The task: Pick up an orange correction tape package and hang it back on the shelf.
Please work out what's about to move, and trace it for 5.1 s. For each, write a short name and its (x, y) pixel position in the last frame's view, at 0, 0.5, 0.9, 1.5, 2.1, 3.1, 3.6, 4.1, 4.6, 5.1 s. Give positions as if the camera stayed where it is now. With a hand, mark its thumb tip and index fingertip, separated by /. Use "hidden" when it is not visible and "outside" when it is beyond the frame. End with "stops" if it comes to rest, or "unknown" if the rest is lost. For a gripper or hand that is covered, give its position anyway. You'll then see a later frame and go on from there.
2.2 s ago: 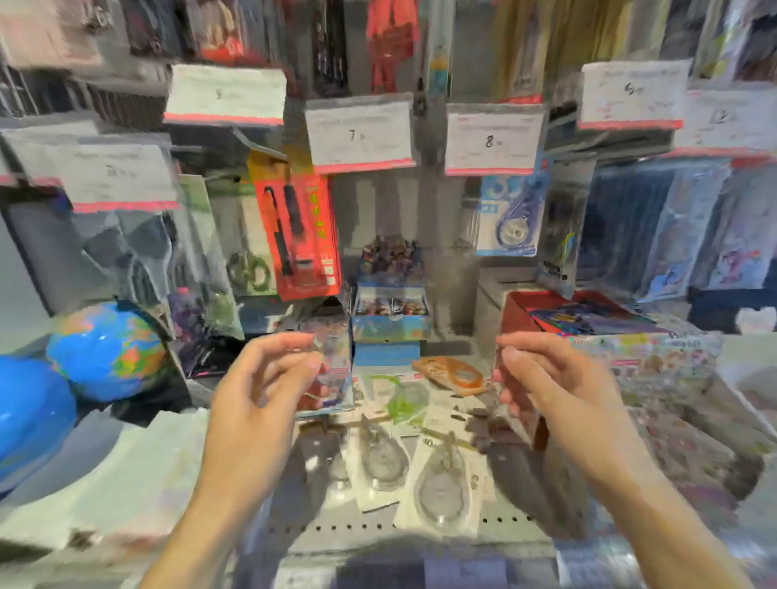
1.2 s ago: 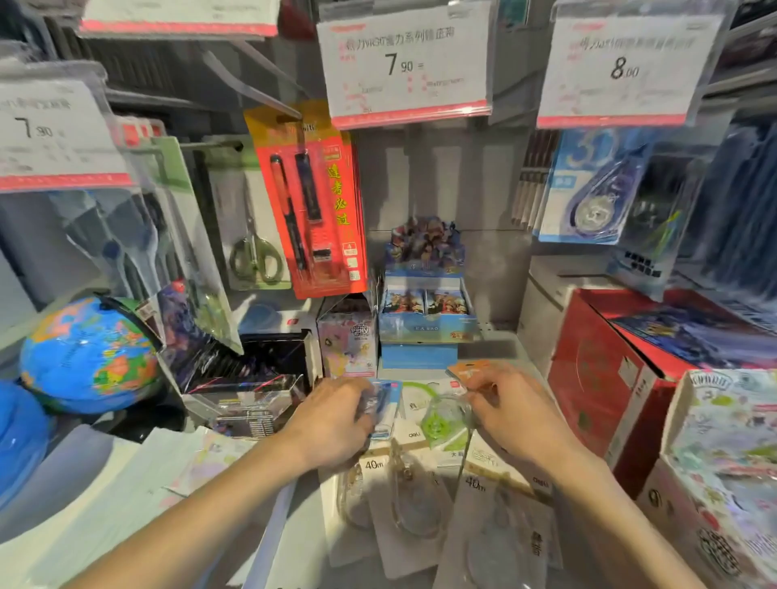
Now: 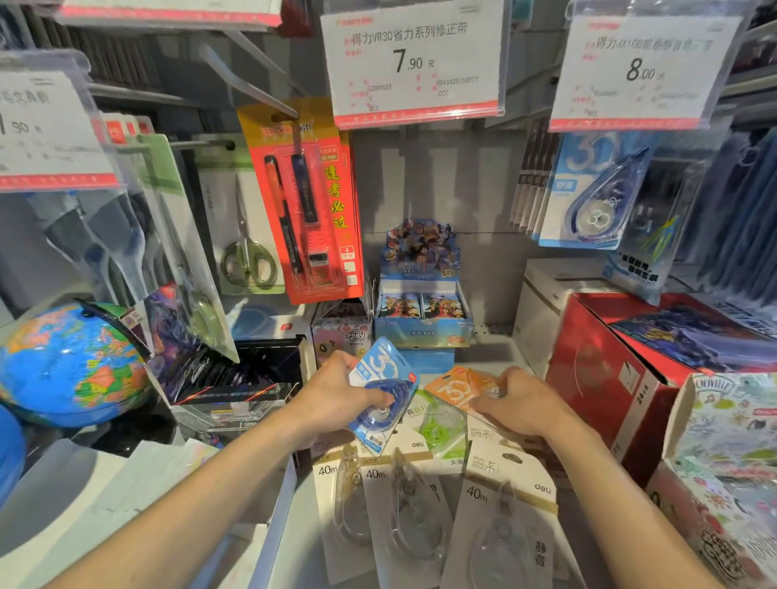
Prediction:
orange correction tape package: (465, 389) (485, 374) (425, 377) (487, 374) (640, 334) outside outside outside outside outside
blue correction tape package: (381, 393) (384, 380) (367, 350) (402, 361) (483, 305) outside outside outside (764, 198) (708, 188)
left hand: (391, 396)/(363, 372) (398, 390)/(372, 368) (392, 363)/(368, 344) (415, 381)/(397, 353) (492, 353)/(462, 308) outside/(770, 122) outside/(776, 94) outside/(752, 145) (769, 216)/(725, 170) (723, 218)/(687, 197)
right hand: (469, 400)/(500, 395) (479, 394)/(496, 352) (418, 394)/(442, 350) (495, 390)/(498, 370) (671, 375)/(656, 329) outside outside outside outside outside

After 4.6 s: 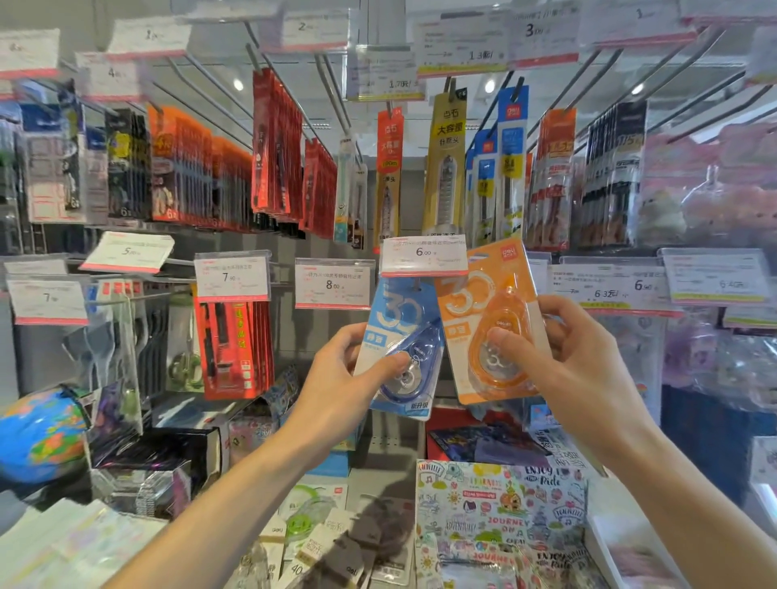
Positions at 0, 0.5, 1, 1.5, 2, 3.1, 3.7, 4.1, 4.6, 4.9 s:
orange correction tape package: (492, 322) (482, 405) (495, 417) (469, 414) (475, 404) (421, 340) (423, 341) (413, 336) stops
blue correction tape package: (402, 346) (410, 338) (413, 332) (378, 332) stops
left hand: (400, 356)/(387, 331) (411, 356)/(404, 342) (413, 340)/(398, 330) (352, 362)/(353, 348) (385, 280)/(390, 255) (384, 264)/(389, 248) (378, 293)/(382, 261) (395, 340)/(380, 312) (393, 307)/(378, 300) (396, 307)/(381, 302)
right hand: (496, 331)/(508, 308) (494, 424)/(498, 393) (505, 432)/(508, 404) (480, 424)/(483, 398) (490, 416)/(491, 387) (426, 349)/(451, 324) (427, 348)/(458, 298) (420, 347)/(434, 305) (430, 311)/(422, 302) (432, 314)/(430, 315)

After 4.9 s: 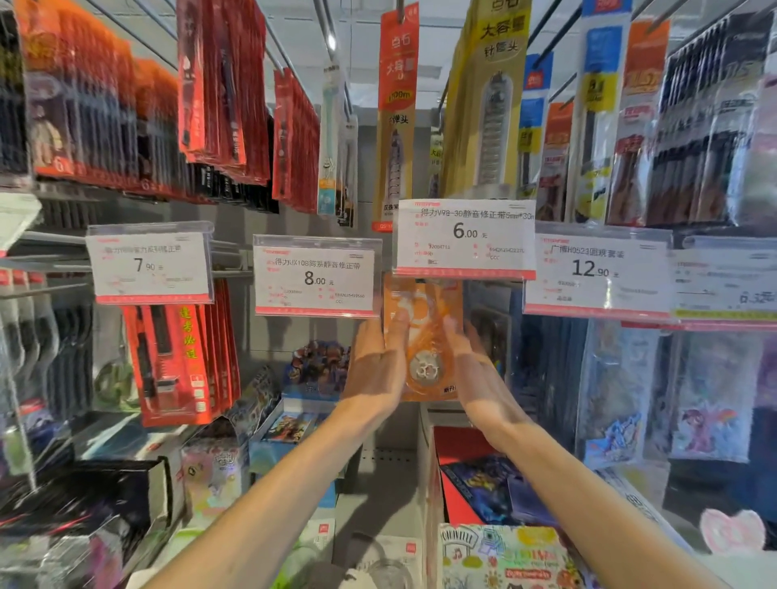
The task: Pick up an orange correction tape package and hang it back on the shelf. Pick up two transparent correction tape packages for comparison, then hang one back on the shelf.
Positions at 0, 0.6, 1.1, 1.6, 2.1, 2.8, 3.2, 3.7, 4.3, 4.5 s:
left hand: (401, 305)/(378, 295) (415, 318)/(392, 294) (377, 424)/(377, 407) outside outside outside outside/(295, 548) (241, 586)/(244, 532) outside/(232, 536) (197, 571)/(200, 513)
right hand: (451, 315)/(441, 312) (460, 326)/(452, 311) (564, 427)/(546, 432) outside outside outside outside outside/(352, 579) outside outside

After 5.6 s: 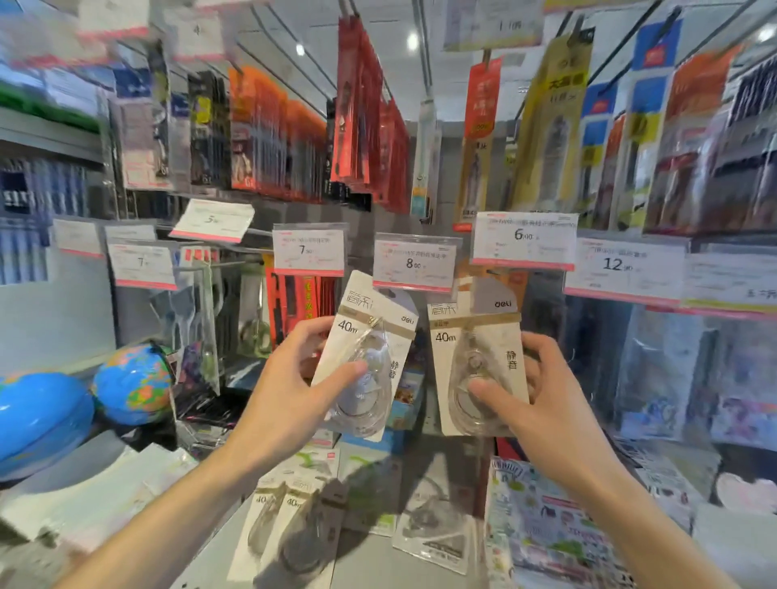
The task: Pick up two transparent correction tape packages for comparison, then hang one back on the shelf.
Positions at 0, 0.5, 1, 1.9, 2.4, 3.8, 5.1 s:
transparent 40m correction tape package: (365, 356) (350, 327) (339, 311) (347, 329) (392, 359) (427, 333) (418, 329)
transparent 40m correction tape package: (478, 358) (485, 348) (434, 326) (424, 331) hidden hidden hidden
white 8.00 price tag: (414, 264) (416, 244) (418, 237) (421, 263) (421, 263) (417, 239) (415, 262)
left hand: (363, 359)/(344, 315) (350, 337)/(333, 288) (335, 323)/(319, 274) (342, 339)/(322, 306) (379, 363)/(361, 333) (373, 247)/(381, 233) (408, 303)/(403, 283)
right hand: (475, 380)/(502, 338) (485, 374)/(512, 327) (431, 339)/(452, 324) (429, 340)/(460, 294) (434, 365)/(430, 353) (437, 340)/(450, 313) (426, 324)/(448, 287)

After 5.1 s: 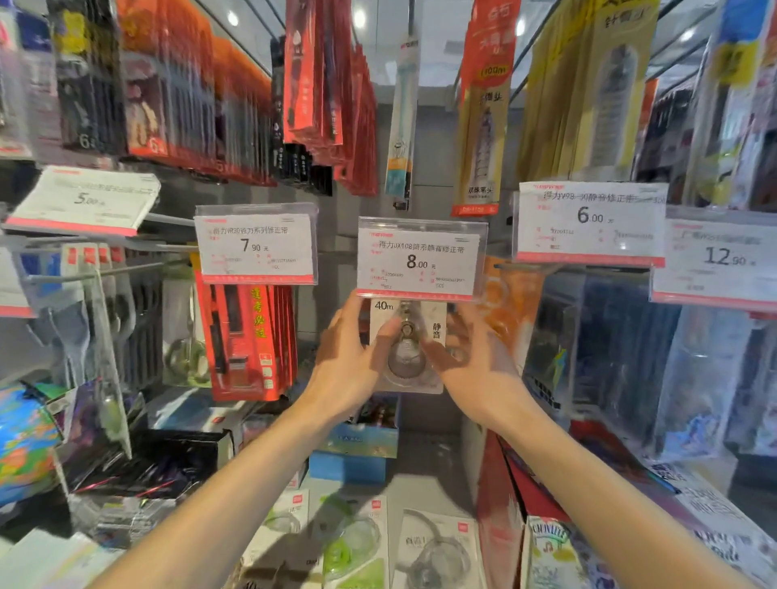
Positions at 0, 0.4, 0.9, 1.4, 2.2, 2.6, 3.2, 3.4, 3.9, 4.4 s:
transparent 40m correction tape package: (407, 342) (401, 327) stops
transparent 40m correction tape package: outside outside outside outside outside outside (217, 523) (154, 512) (79, 537) (69, 533)
left hand: (396, 312)/(386, 285) (360, 339)/(357, 316) (251, 468)/(246, 457) (78, 509)/(80, 488) (253, 558)/(271, 526) (258, 547)/(273, 499) (194, 544)/(217, 482) (132, 526)/(168, 460) (70, 543)/(114, 481) (55, 545)/(102, 476)
right hand: (417, 337)/(441, 287) (457, 357)/(457, 331) (464, 464)/(458, 448) (298, 545)/(292, 529) outside outside/(324, 575) (233, 531)/(260, 506) (215, 520)/(225, 504) outside outside/(259, 588)

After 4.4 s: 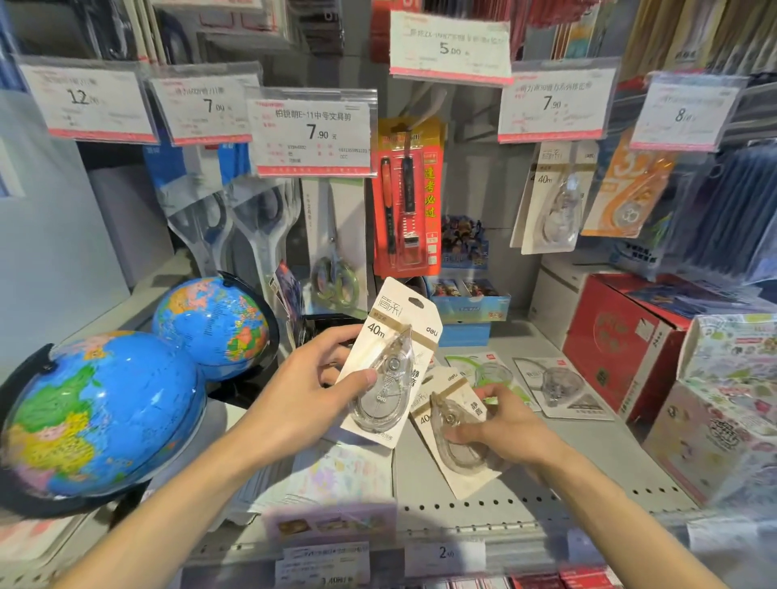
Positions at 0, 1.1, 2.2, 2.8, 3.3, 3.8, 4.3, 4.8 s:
transparent 40m correction tape package: (388, 362) (723, 262) (761, 183) (754, 160) (688, 187) (670, 190) (691, 243) (738, 238)
transparent 40m correction tape package: (459, 431) outside outside (682, 193) (639, 207) (581, 209) (619, 204) (672, 196)
white 8.00 price tag: (684, 113) (684, 113) (702, 83) (708, 69) (671, 117) stops
left hand: (373, 373)/(374, 328) (651, 290)/(651, 249) (649, 217)/(672, 162) (642, 197)/(658, 141) (600, 221)/(618, 173) (597, 224)/(595, 186) (639, 265)/(621, 235) (656, 219)/(652, 178)
right hand: (446, 438)/(471, 402) (770, 291)/outside (749, 224)/(773, 184) (665, 195)/(659, 164) (616, 211)/(611, 196) (582, 201)/(587, 175) (679, 248)/(660, 235) (719, 251)/(712, 218)

